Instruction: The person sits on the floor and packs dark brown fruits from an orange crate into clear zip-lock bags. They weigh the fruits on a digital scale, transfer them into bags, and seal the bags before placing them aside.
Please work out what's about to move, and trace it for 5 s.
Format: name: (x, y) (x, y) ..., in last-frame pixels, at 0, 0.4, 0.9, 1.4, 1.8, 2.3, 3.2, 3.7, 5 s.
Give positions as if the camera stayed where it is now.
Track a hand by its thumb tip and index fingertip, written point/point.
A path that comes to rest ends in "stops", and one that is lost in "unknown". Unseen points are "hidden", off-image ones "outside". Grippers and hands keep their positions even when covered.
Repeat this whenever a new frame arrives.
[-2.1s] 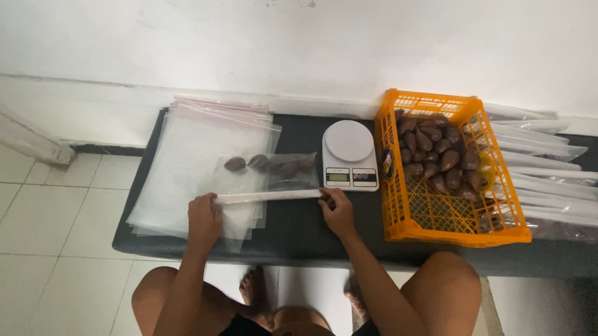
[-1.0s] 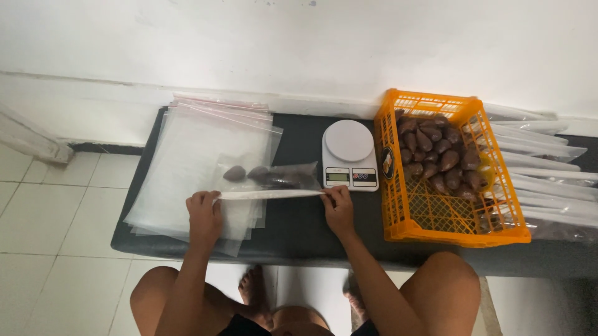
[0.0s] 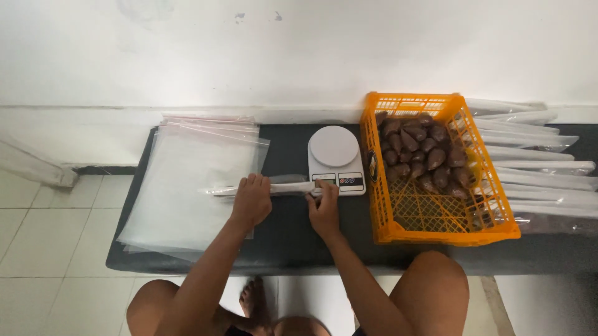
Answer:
clear zip-lock bag filled with fruits: (266, 189) (267, 182) (349, 176) (569, 236) outside (544, 107) (510, 107) stops
left hand: (265, 192)/(265, 189) (288, 185)/(284, 179) (379, 178)/(378, 170) (560, 235)/(587, 239) (542, 209)/(584, 200) (518, 102)/(528, 98) (476, 117)/(484, 106) (365, 140)/(371, 122) (244, 199)/(235, 191)
right hand: (308, 194)/(316, 181) (310, 185)/(306, 165) (420, 180)/(414, 178) outside outside (589, 101)/(583, 97) (574, 98)/(581, 80) (421, 126)/(410, 115) (393, 172)/(398, 163)

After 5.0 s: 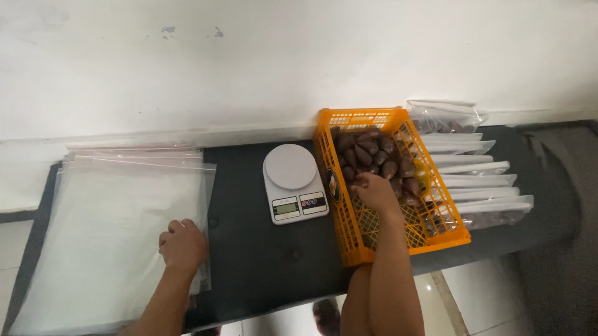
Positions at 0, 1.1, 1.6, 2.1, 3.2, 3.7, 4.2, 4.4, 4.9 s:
dark brown teardrop fruit: hidden hidden (371, 169) (297, 168) (287, 173) stops
left hand: (195, 235)/(182, 228) (227, 231)/(216, 211) (263, 228)/(261, 212) (268, 240)/(274, 220) (260, 251)/(261, 225) (260, 256)/(261, 225) (260, 260)/(259, 231) stops
right hand: (354, 189)/(357, 179) (353, 209)/(356, 199) (362, 162)/(366, 161) (295, 175)/(296, 164) (341, 154)/(339, 146) (360, 186)/(371, 170) (369, 195)/(381, 184) (370, 196)/(382, 187) (381, 162)/(388, 158)

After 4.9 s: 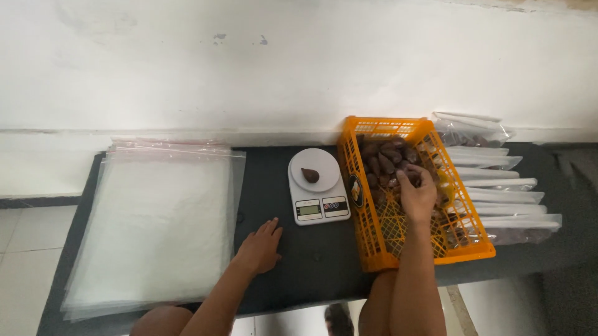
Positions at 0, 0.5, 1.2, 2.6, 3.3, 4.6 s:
dark brown teardrop fruit: (413, 177) (340, 168) (322, 171) stops
dark brown teardrop fruit: hidden hidden hidden hidden (351, 183) (309, 153)
left hand: (279, 258)/(280, 231) (281, 256)/(282, 230) (279, 255)/(282, 229) (275, 264)/(275, 239) (283, 230)/(289, 225) (299, 159)/(304, 150)
right hand: (404, 169)/(411, 166) (342, 178)/(344, 158) (326, 179)/(324, 162) (376, 207)/(380, 206) (349, 193)/(357, 185) (371, 179)/(371, 176)

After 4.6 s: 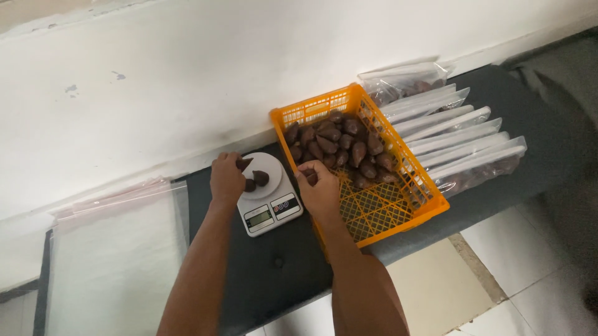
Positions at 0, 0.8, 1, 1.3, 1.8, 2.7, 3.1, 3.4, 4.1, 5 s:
dark brown teardrop fruit: hidden hidden hidden hidden hidden hidden hidden (297, 185) (213, 237) (230, 177)
left hand: (237, 173)/(238, 161) (240, 168)/(236, 158) (239, 172)/(231, 160) (238, 174)/(231, 157) (243, 170)/(240, 157) (228, 214)/(221, 190) (201, 258)/(198, 239) (216, 257)/(218, 241) (217, 251)/(204, 234) (223, 179)/(217, 177)
right hand: (299, 173)/(299, 170) (300, 177)/(299, 173) (300, 177)/(300, 173) (300, 177)/(299, 174) (327, 165)/(329, 162) (349, 192)/(350, 190) (351, 199)/(358, 197) (296, 192)/(302, 178) (250, 216)/(249, 207) (299, 180)/(299, 178)

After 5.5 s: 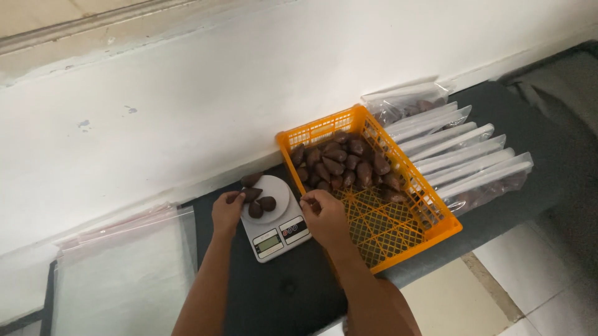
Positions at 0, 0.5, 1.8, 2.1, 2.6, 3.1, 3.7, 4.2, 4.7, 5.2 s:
dark brown teardrop fruit: hidden hidden hidden (348, 201) (258, 251) (257, 228) (273, 185) stops
empty clear zip-lock bag: (126, 282) (126, 282) (126, 282) (126, 282) (126, 282) (126, 282) (126, 282) (126, 282) (126, 282) (136, 306)
left hand: (243, 194)/(238, 194) (230, 234)/(231, 225) (187, 291)/(193, 281) (183, 290)/(190, 282) (244, 291)/(227, 264) (254, 239)/(249, 221) (270, 189)/(275, 175) (265, 182)/(271, 173) (168, 280)/(173, 290) (191, 285)/(168, 282)
right hand: (303, 202)/(303, 199) (302, 204)/(301, 202) (348, 246)/(351, 240) (343, 212)/(348, 200) (258, 261)/(260, 240) (280, 226)/(281, 210) (330, 190)/(330, 185) (331, 191)/(330, 186) (319, 194)/(328, 218) (320, 201)/(319, 195)

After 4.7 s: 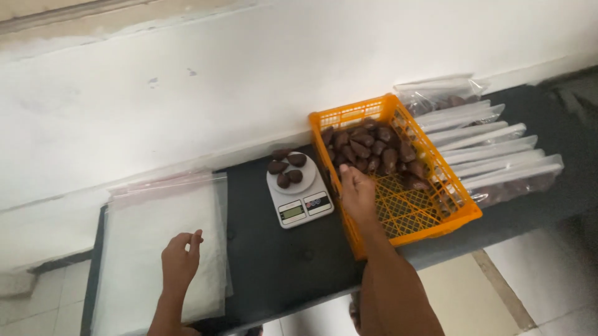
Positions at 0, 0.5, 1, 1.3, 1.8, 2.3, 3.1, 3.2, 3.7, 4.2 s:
empty clear zip-lock bag: (163, 254) (165, 256) (174, 253) (170, 254) (226, 235) (250, 242) (234, 230) (226, 233) (203, 213) (188, 245)
left hand: (199, 233)/(202, 243) (215, 244)/(195, 239) (204, 244)/(197, 242) (193, 244)/(196, 247) (222, 230)/(226, 232) (207, 246)/(226, 239) (147, 238)/(152, 232) (139, 239)/(143, 229) (137, 182)/(121, 151) (243, 269)/(246, 248)
right hand: (344, 168)/(350, 191) (343, 178)/(343, 173) (334, 183)/(332, 182) (334, 184)/(331, 183) (297, 208)/(293, 197) (306, 193)/(306, 194) (300, 206)/(302, 204) (294, 219)/(294, 214) (278, 220)/(284, 222) (254, 243)/(249, 247)

